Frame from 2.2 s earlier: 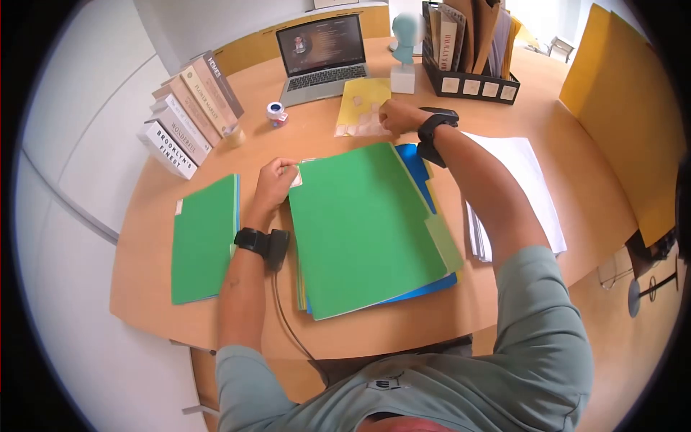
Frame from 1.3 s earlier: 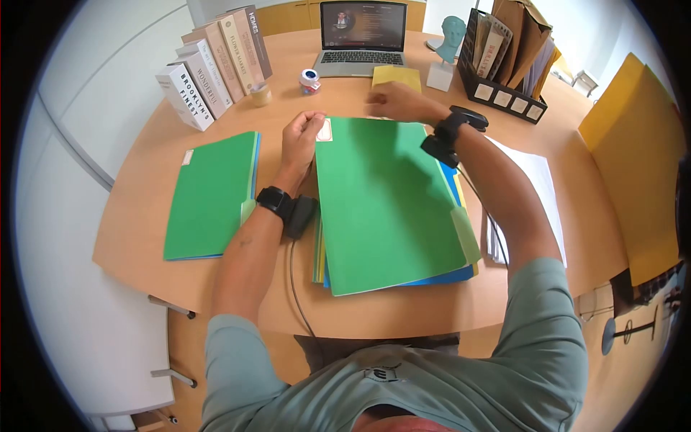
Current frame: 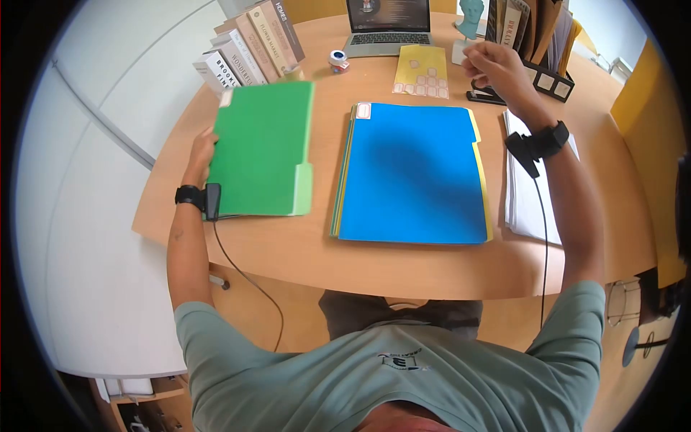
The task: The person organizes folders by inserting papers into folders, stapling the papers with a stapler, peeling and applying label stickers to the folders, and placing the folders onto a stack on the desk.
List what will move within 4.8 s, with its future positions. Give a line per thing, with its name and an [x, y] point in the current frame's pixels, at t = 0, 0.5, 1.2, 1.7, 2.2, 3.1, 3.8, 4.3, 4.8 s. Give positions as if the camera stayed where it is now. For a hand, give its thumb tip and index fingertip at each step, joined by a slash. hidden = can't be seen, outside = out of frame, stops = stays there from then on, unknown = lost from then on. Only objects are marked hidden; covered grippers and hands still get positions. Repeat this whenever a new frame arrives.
green folder: [262, 151] [248, 166] [254, 160] stops
blue folder: [412, 175] [412, 175] [412, 175] [420, 156] [351, 170] [356, 174] [337, 170] stops
white paper sheets: [531, 189] [531, 189] [531, 189] [531, 189] [531, 189] [528, 116] [412, 172] stops
left hand: [213, 140]/[221, 132] [213, 148]/[211, 144] [380, 93]/[386, 91] [358, 80]/[373, 80] [331, 87]/[350, 90] [333, 88]/[351, 93] [333, 87]/[352, 90] stops
right hand: [473, 54]/[468, 61] [494, 97]/[487, 99] [478, 109]/[477, 110] [444, 46]/[420, 57] [552, 126]/[561, 122] [575, 83]/[574, 90] [458, 124]/[463, 131] stops

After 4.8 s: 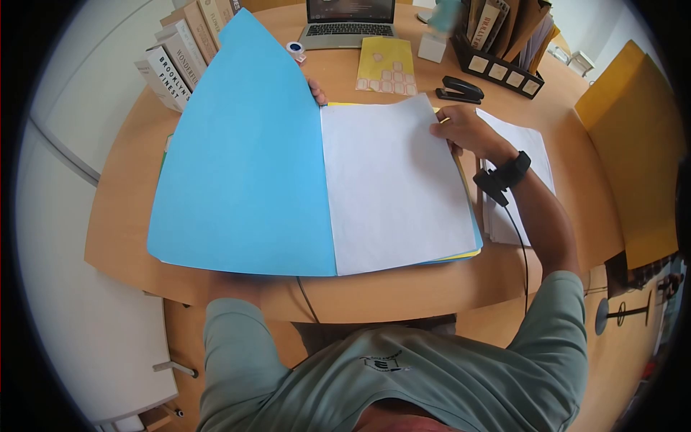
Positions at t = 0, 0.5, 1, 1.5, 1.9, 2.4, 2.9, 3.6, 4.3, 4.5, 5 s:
blue folder: [304, 184] [306, 184] [309, 184] [310, 183] [309, 185] [307, 185] [290, 175] [391, 187] [391, 187] [391, 187] [399, 154]
black stapler: [459, 90] [459, 90] [414, 78] [385, 93] [381, 101] [377, 108] [440, 79] hidden hidden hidden hidden
white paper sheets: [397, 186] [408, 195] [408, 195] [408, 195] [408, 195] [408, 195] [408, 195] hidden hidden hidden hidden
left hand: [295, 80]/[316, 85] [297, 78]/[318, 83] [301, 77]/[321, 83] [302, 75]/[321, 83] [303, 74]/[321, 84] [304, 71]/[320, 82] [314, 71]/[322, 84] [320, 109]/[315, 107] [310, 99]/[314, 96] [309, 93]/[312, 87] [347, 106]/[354, 109]
right hand: [435, 129]/[440, 134] [462, 87]/[462, 68] [428, 82]/[417, 69] [398, 94]/[381, 84] [393, 106]/[376, 96] [392, 111]/[380, 103] [450, 78]/[445, 75] [410, 77]/[407, 78] [403, 88]/[401, 89] [380, 77]/[379, 76] [380, 34]/[376, 34]

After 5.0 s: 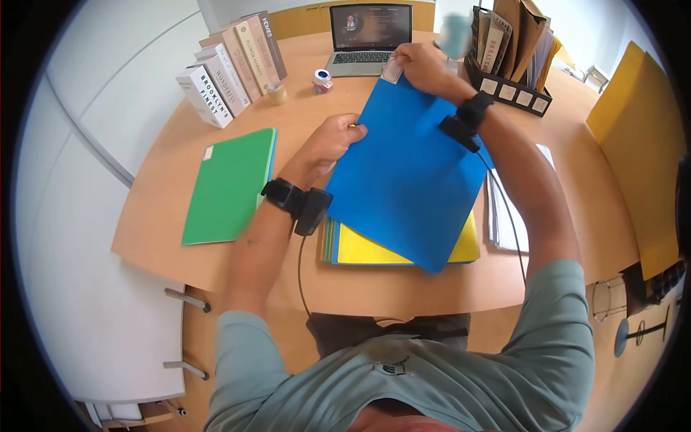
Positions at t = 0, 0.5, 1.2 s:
blue folder: [410, 167] [354, 189] [247, 184]
left hand: [366, 127]/[372, 129] [293, 146]/[304, 142] [232, 146]/[233, 143]
right hand: [392, 65]/[390, 65] [440, 61]/[435, 74] [478, 130]/[474, 140]

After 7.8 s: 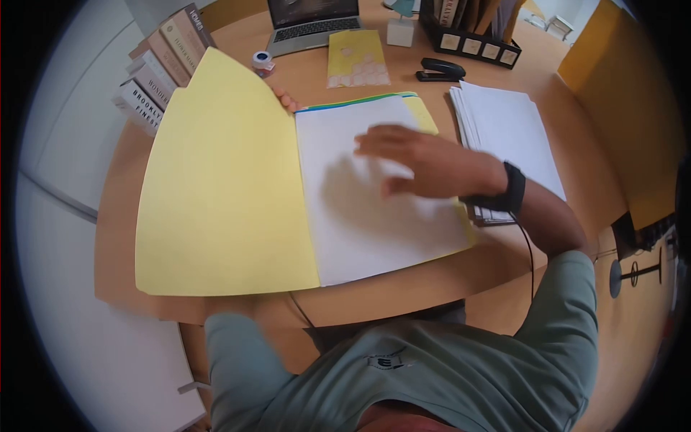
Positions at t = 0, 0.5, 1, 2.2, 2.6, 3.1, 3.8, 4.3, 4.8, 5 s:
yellow folder: hidden hidden [289, 198] [280, 192] [281, 188] [345, 179] [369, 187] [369, 187] [369, 187] [376, 187]
black stapler: [441, 70] [441, 70] [349, 92] [341, 96] [400, 58] [431, 67] stops
right hand: [389, 183]/[368, 148] [441, 72]/[432, 57] [361, 89]/[347, 81] [357, 101]/[338, 92] [409, 59]/[398, 52] [439, 56]/[425, 43] [367, 78]/[370, 78] [369, 80]/[371, 79] [309, 86]/[313, 80] [297, 96]/[301, 88]

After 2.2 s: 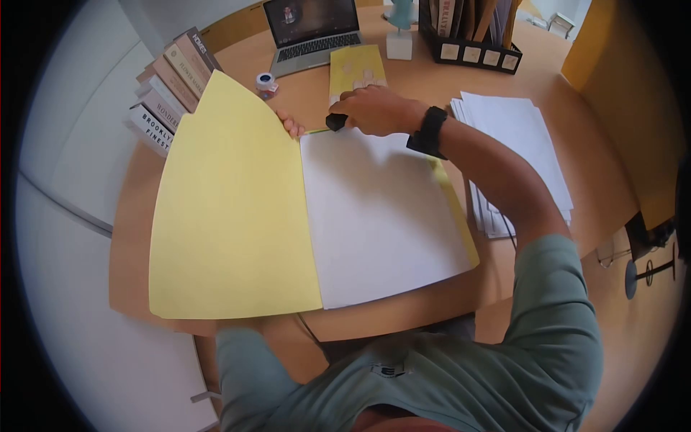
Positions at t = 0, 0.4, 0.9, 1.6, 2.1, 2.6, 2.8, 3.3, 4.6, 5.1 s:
yellow folder: [283, 216] [284, 212] [346, 201] [369, 208] [369, 208] [369, 208] [376, 208] [373, 215] [196, 227] [196, 227]
black stapler: [338, 121] [396, 77] [427, 83] stops
left hand: [258, 121]/[282, 114] [257, 119]/[278, 116] [294, 111]/[300, 119] [293, 142]/[291, 138] [285, 137]/[289, 135] [277, 129]/[283, 123] [285, 125]/[290, 119] [319, 156]/[327, 152] [328, 130]/[329, 122] [337, 140]/[335, 127]
right hand: [357, 122]/[338, 113] [407, 74]/[396, 68] [437, 69]/[422, 57] [369, 95]/[372, 95] [371, 97]/[373, 96] [309, 110]/[313, 103] [297, 120]/[301, 112] [336, 81]/[335, 67] [439, 115]/[436, 121] [432, 124]/[433, 136]

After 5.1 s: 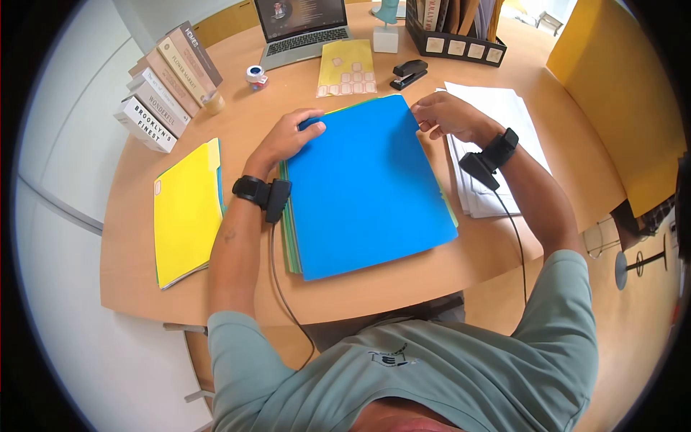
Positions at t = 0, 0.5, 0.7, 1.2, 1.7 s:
blue folder: [369, 186] [369, 183] [372, 183] [369, 187] [376, 162]
left hand: [323, 126]/[322, 114] [322, 127]/[319, 115] [322, 127]/[318, 116] [322, 127]/[316, 116] [293, 113]/[296, 111]
right hand: [415, 110]/[416, 122] [409, 103]/[406, 111] [405, 106]/[403, 113] [402, 110]/[403, 120] [439, 88]/[440, 100]

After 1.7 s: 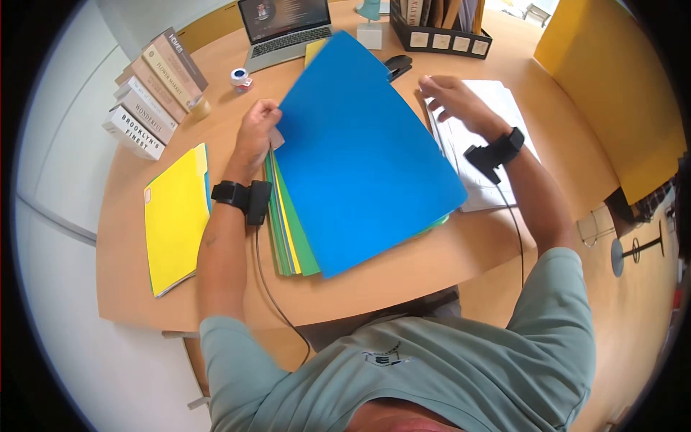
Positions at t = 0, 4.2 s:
right hand: [422, 82]/[425, 94] [402, 65]/[384, 56]

